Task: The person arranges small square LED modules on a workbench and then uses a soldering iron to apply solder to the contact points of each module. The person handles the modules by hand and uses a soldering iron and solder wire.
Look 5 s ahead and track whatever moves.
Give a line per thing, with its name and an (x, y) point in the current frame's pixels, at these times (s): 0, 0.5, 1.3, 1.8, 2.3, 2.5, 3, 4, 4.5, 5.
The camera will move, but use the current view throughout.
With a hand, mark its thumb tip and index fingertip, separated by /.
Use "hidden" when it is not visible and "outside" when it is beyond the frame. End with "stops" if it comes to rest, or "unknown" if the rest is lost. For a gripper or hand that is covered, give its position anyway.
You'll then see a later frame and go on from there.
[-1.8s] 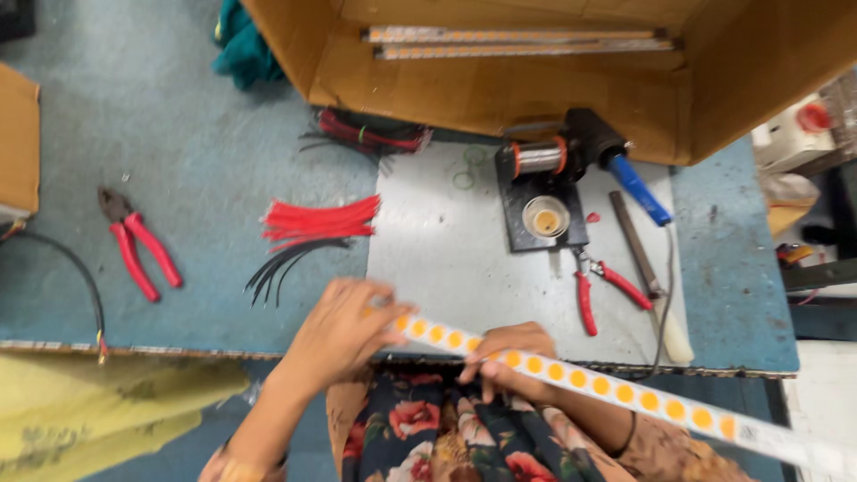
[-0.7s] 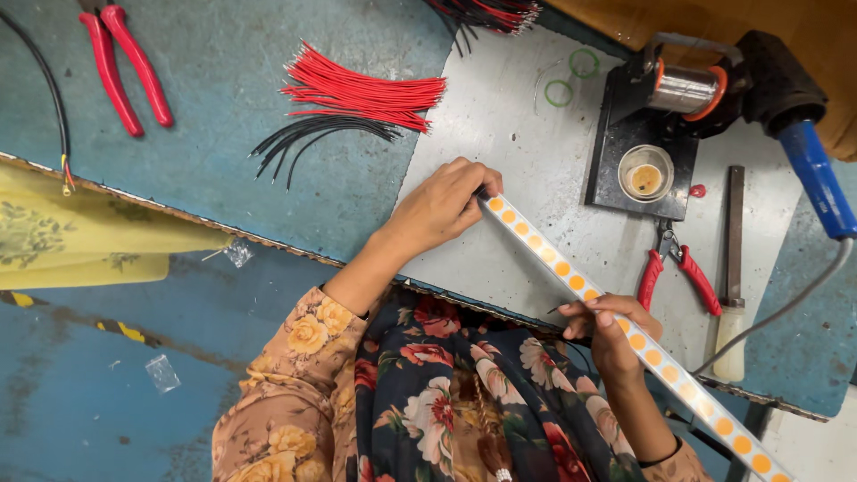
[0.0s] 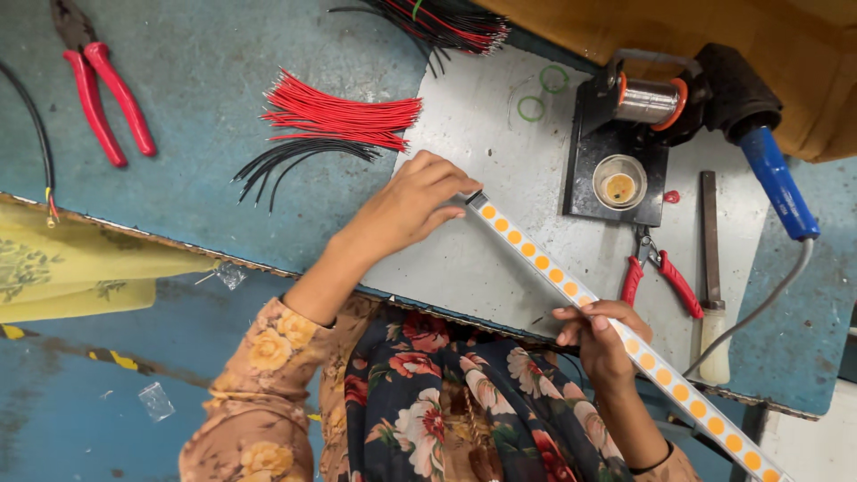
long clear plastic tube: (636, 348) (631, 349) (618, 344) (617, 343) (619, 350) (621, 351) (645, 342) (686, 319) (684, 319) (679, 308)
small black end cap: (475, 198) (468, 204) (470, 195) (469, 190) (460, 160) (431, 147) (344, 189) (360, 188) stops
square white and yellow LED module: (487, 212) (480, 216) (481, 205) (485, 208) (495, 205) (497, 205) (510, 195) (509, 162) (505, 154) (499, 124)
left hand: (462, 219)/(478, 188) (461, 219)/(467, 197) (444, 193)/(473, 186) (456, 204)/(468, 184) (450, 175)/(458, 152) (425, 167)/(434, 136) (352, 201)/(343, 177) (367, 201)/(357, 177) (367, 196)/(358, 174) (369, 194)/(359, 172)
right hand: (602, 321)/(588, 310) (596, 322)/(581, 312) (583, 319)/(573, 304) (585, 318)/(575, 305) (590, 328)/(580, 312) (592, 324)/(581, 310) (610, 305)/(596, 293) (634, 269)/(619, 266) (641, 276)/(627, 273) (614, 237)/(602, 235)

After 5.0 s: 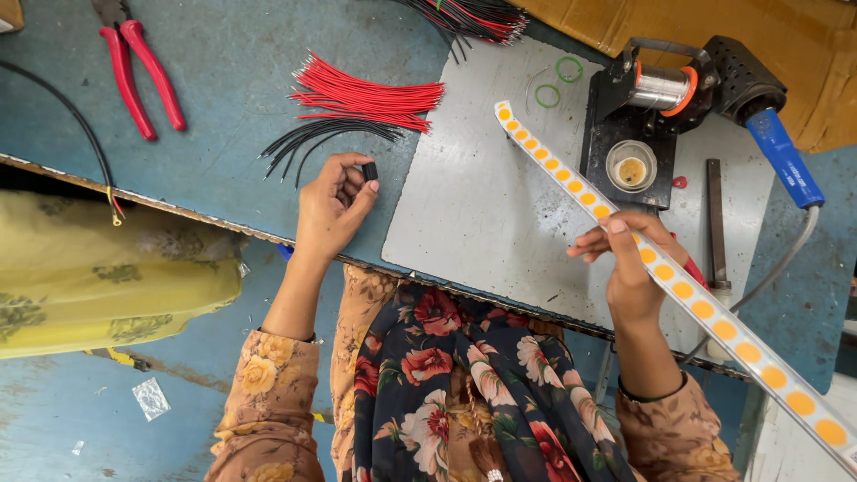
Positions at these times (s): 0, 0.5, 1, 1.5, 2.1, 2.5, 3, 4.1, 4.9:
long clear plastic tube: (683, 291) (680, 286) (693, 303) (723, 363) (716, 374) (720, 379) (720, 374) (703, 361) (728, 359)
small black end cap: (370, 171) (366, 172) (367, 164) (354, 143) (350, 138) (348, 138) (349, 139) (358, 136) (358, 138)
square white and yellow LED module: (503, 114) (499, 80) stops
left hand: (376, 183)/(366, 161) (374, 185)/(362, 163) (374, 178)/(363, 153) (360, 157)/(352, 131) (356, 153)/(348, 127) (354, 151)/(346, 127) (354, 153)/(346, 127) (364, 149)/(357, 124) (364, 151)/(358, 126)
right hand: (619, 223)/(607, 221) (631, 231)/(617, 229) (640, 246)/(627, 241) (628, 248)/(610, 246) (627, 260)/(607, 260) (627, 264)/(609, 263) (628, 260)/(608, 258) (638, 279)/(620, 276) (642, 243)/(621, 241)

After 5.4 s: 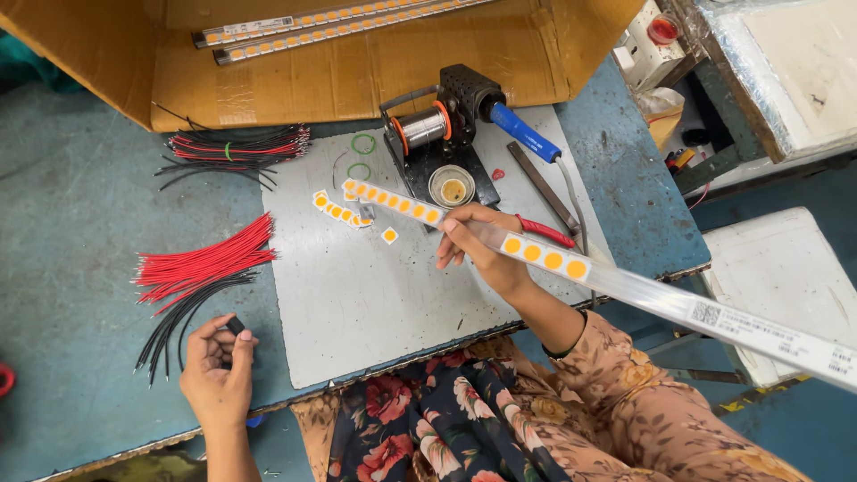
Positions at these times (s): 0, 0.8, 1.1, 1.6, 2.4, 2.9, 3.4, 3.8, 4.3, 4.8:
long clear plastic tube: (589, 273) (610, 270) (599, 258) (602, 269) (617, 396) (584, 363) (544, 344) (536, 357) (559, 366) (593, 396)
small black end cap: (236, 325) (234, 317) (264, 284) (233, 325) (212, 332) (314, 345) (341, 348) (338, 348) (346, 343) (328, 337)
left hand: (246, 332)/(227, 319) (248, 320)/(231, 304) (274, 292)/(258, 276) (245, 332)/(226, 317) (224, 338)/(204, 329) (322, 359)/(306, 333) (346, 363)/(335, 331) (343, 364)/(333, 330) (346, 357)/(340, 324) (318, 354)/(322, 317)
right hand: (452, 223)/(443, 227) (487, 230)/(477, 236) (528, 228)/(515, 236) (490, 241)/(480, 249) (490, 339)/(485, 340) (520, 347)/(506, 345) (555, 354)/(539, 351) (543, 358)/(530, 355) (534, 366)/(522, 368) (487, 384)/(475, 387)

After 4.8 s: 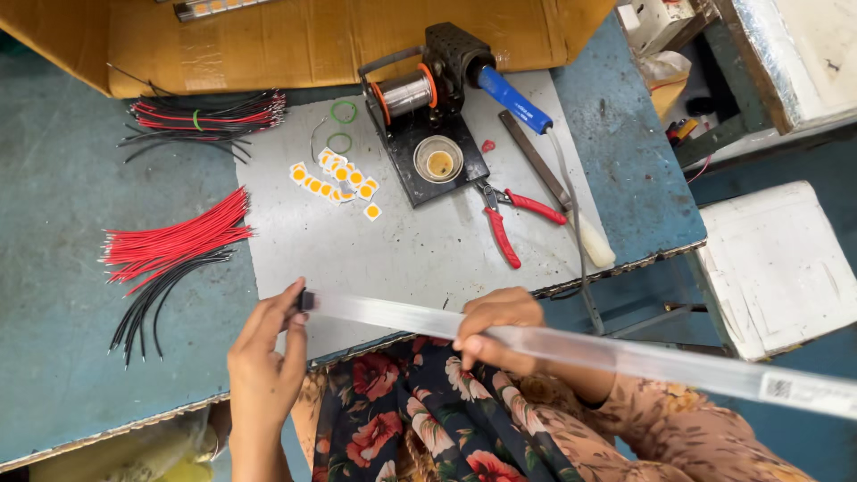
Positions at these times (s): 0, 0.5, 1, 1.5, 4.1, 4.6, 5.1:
long clear plastic tube: (576, 349) (557, 402) (554, 397) (554, 393) (387, 457) (389, 450) (405, 451)
small black end cap: (307, 301) (274, 323) (269, 326) (255, 356) (351, 441) (358, 436) (364, 432)
left hand: (298, 318)/(299, 281) (250, 332)/(248, 301) (244, 330)/(244, 315) (228, 332)/(221, 309) (312, 387)/(349, 394) (319, 381)/(357, 389) (327, 373)/(365, 386)
right hand: (470, 341)/(458, 345) (421, 379)/(417, 382) (424, 380)/(423, 385) (436, 401)/(439, 404) unknown

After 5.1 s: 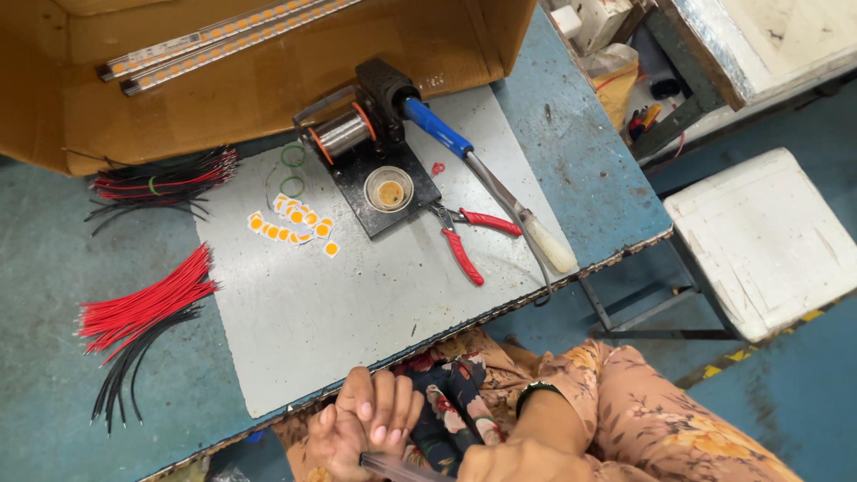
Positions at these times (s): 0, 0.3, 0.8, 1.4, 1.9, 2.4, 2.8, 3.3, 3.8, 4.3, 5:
long clear plastic tube: (406, 473) (592, 378) (308, 208) outside (321, 474) hidden hidden hidden hidden hidden hidden
left hand: (325, 404)/(363, 414) (362, 407)/(396, 406) (344, 433)/(354, 407) outside outside (265, 452)/(255, 447) (272, 450)/(261, 451) (302, 457)/(288, 462) outside/(306, 460) (341, 257)/(316, 224) (345, 302)/(333, 269)
right hand: outside (535, 435)/(537, 427) (292, 454)/(265, 439) outside/(327, 467) (381, 458)/(355, 451) (390, 363)/(382, 360) (400, 370)/(396, 360) (389, 372)/(380, 367) (384, 381)/(382, 377) (432, 340)/(430, 339) (430, 342)/(428, 341)

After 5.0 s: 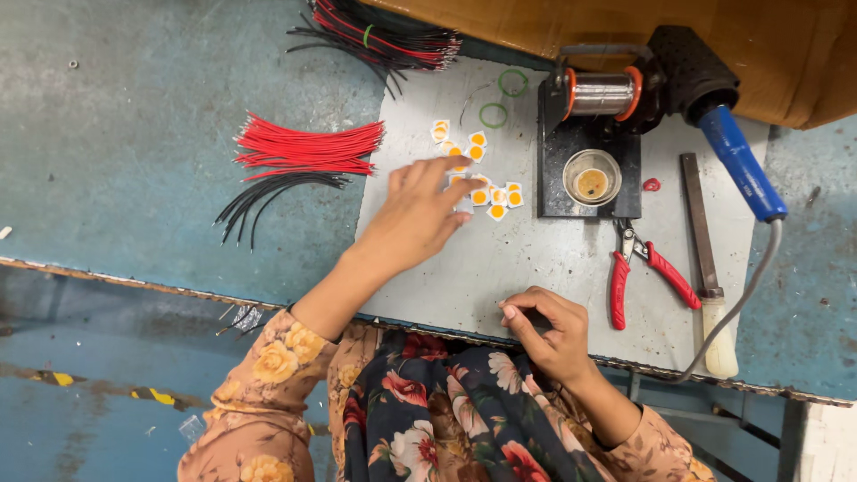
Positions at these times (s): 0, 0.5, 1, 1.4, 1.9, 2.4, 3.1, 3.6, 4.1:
square white and yellow LED module: hidden hidden hidden (434, 235) (435, 218) (445, 235) (460, 227) (435, 247) (429, 250)
square white and yellow LED module: hidden hidden hidden (446, 234) (455, 226) (461, 233) (482, 211) (478, 275) (471, 280)
square white and yellow LED module: hidden hidden hidden hidden (460, 234) (474, 225) (495, 211) (466, 225) (464, 235)
square white and yellow LED module: hidden hidden hidden hidden hidden hidden (448, 189) (454, 233) (451, 231)
left hand: (463, 220)/(476, 184) (485, 215)/(485, 179) (444, 200)/(441, 174) (440, 246)/(443, 218) (437, 230)/(445, 205) (439, 252)/(445, 216) (455, 242)/(461, 218) (447, 251)/(453, 219) (451, 250)/(453, 218)
right hand: (509, 308)/(506, 306) (507, 308)/(506, 306) (504, 308)/(503, 306) (509, 295)/(507, 293) (451, 252)/(458, 218) (450, 252)/(457, 227) (490, 228)/(491, 198) (478, 292)/(464, 263) (466, 260)/(470, 236)

